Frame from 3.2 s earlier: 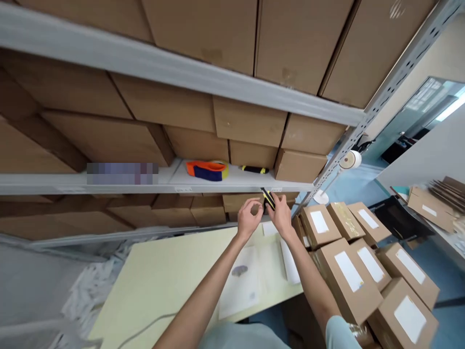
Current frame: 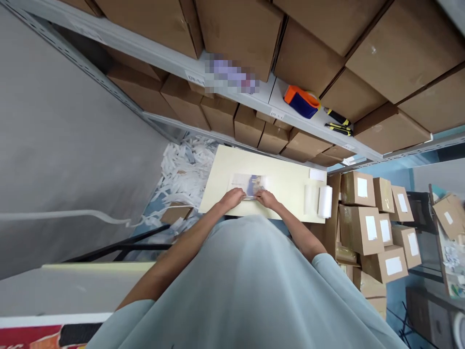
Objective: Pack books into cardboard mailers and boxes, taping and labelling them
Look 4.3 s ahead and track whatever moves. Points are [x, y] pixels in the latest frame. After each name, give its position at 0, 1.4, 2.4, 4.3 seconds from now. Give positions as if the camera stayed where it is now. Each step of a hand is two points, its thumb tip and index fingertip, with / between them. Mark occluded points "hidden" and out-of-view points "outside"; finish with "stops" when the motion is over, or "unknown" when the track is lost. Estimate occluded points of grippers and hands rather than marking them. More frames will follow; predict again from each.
stack of thin white books: [248, 186] [236, 165] [230, 165] [230, 165]
left hand: [245, 197]/[245, 200] [220, 171]/[222, 168] [190, 196]/[193, 194] outside
right hand: [256, 197]/[254, 199] [248, 164]/[249, 168] [222, 189]/[222, 186] outside

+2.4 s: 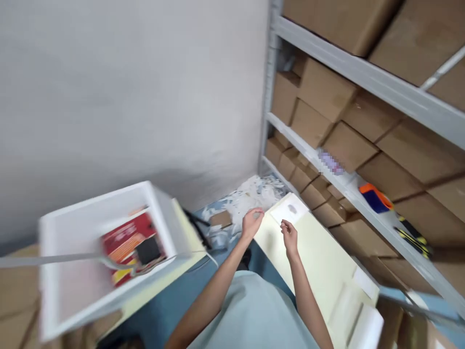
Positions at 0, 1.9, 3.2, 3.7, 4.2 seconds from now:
brown cardboard box with white label: hidden hidden [331, 259] [340, 258] [341, 264]
left hand: [261, 214]/[263, 214] outside [307, 240]/[302, 225] [311, 231]/[310, 224] [313, 221]/[314, 226]

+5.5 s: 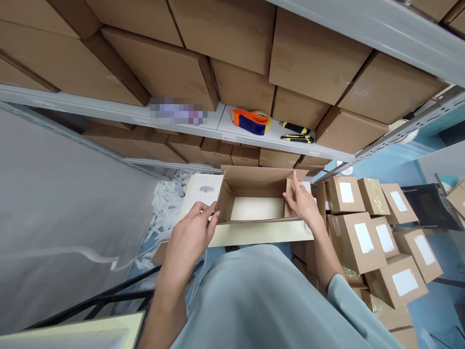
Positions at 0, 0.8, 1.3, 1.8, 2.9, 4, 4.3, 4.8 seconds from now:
brown cardboard box with white label: [258, 195] [257, 204] [255, 205] [253, 202] [265, 196] [196, 241] stops
orange and blue tape dispenser: [251, 121] [251, 121] [251, 121] [251, 121] [251, 121] [248, 118] [248, 122] [254, 156]
left hand: [216, 213]/[219, 207] [255, 198]/[241, 170] [241, 194]/[238, 193] [241, 196]/[237, 188] [239, 191]/[234, 186] [225, 137]/[231, 132] [213, 162]/[220, 163] [226, 190]/[233, 184]
right hand: [285, 193]/[292, 173] [294, 184]/[298, 181] [290, 196]/[295, 197] [282, 199]/[292, 195] [283, 193]/[287, 192] [239, 123]/[243, 119] [237, 134]/[243, 132] [220, 187]/[232, 163]

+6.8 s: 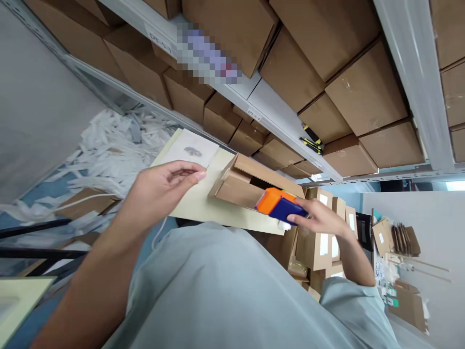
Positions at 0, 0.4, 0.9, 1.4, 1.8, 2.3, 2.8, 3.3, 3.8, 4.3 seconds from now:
orange and blue tape dispenser: [280, 207] [286, 185] [286, 184] [285, 186] [283, 189] [288, 188] [286, 194] [287, 205] [282, 192] [277, 190]
left hand: [216, 174]/[210, 175] [229, 167]/[218, 160] [229, 167]/[218, 161] [228, 169]/[217, 160] [226, 170]/[214, 157] [230, 166]/[217, 144] [225, 170]/[207, 148] [230, 177]/[213, 153] [228, 173]/[212, 149] unknown
right hand: [283, 218]/[289, 217] [290, 191]/[294, 194] [290, 188]/[293, 192] [288, 187]/[292, 195] [286, 191]/[289, 198] [291, 189]/[293, 196] [288, 200]/[292, 205] [287, 210]/[297, 216] [284, 196]/[291, 200] [278, 193]/[287, 197]

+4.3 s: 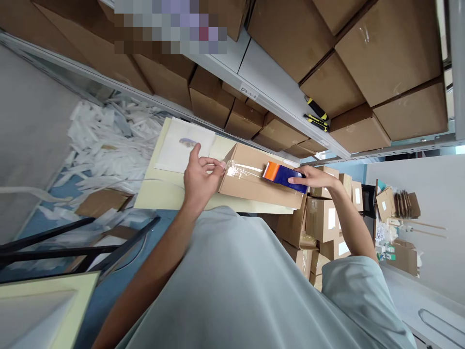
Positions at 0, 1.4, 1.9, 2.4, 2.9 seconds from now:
orange and blue tape dispenser: [285, 177] [325, 202] [320, 199] [310, 194] [293, 99]
right hand: [287, 183]/[296, 184] [334, 199]/[336, 204] [325, 204]/[326, 210] [312, 198]/[314, 198] [302, 119]/[302, 108]

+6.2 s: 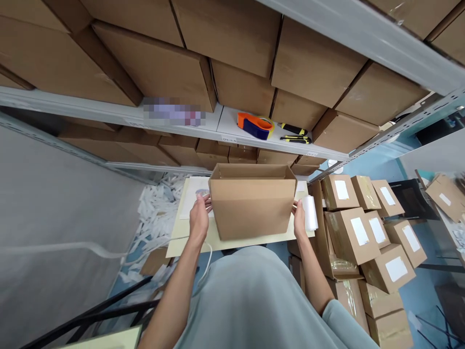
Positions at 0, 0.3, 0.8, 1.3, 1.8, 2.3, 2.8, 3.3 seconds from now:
stack of thin white books: [195, 197] [195, 197] [195, 197] [195, 197] [195, 197] [203, 198] [184, 187] [215, 159]
brown cardboard box with white label: [253, 201] [252, 197] [251, 191] [253, 192] [262, 195] stops
left hand: [196, 195]/[212, 197] [195, 208]/[211, 207] [226, 200]/[227, 193] [225, 212]/[222, 193] [180, 206]/[182, 196] [202, 199]/[186, 199] [182, 196]/[168, 196] [222, 179]/[201, 164]
right hand: [298, 202]/[287, 203] [297, 205]/[288, 205] [288, 194]/[286, 191] [285, 185]/[287, 169] [272, 202]/[278, 187] [257, 214]/[265, 205] [253, 203]/[257, 194] [251, 171]/[248, 153]

